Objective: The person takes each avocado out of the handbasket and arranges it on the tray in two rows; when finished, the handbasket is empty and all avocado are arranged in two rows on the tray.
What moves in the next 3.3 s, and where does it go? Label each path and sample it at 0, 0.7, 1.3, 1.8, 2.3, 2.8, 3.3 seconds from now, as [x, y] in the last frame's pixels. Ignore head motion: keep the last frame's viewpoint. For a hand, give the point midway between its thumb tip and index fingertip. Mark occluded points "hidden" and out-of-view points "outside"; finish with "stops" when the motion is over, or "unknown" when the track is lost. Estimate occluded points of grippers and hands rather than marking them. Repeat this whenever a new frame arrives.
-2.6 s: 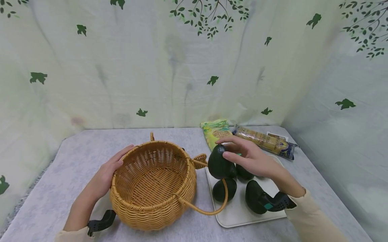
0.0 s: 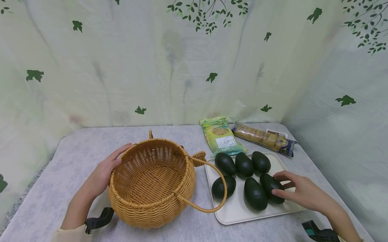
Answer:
dark green avocado: [272, 188] [274, 186] [277, 181] stops
dark green avocado: [224, 187] [224, 187] [224, 187] [226, 191] [232, 191] stops
right hand: [266, 185] [261, 177] [225, 183] [221, 190] [224, 194] [225, 192] [261, 176]

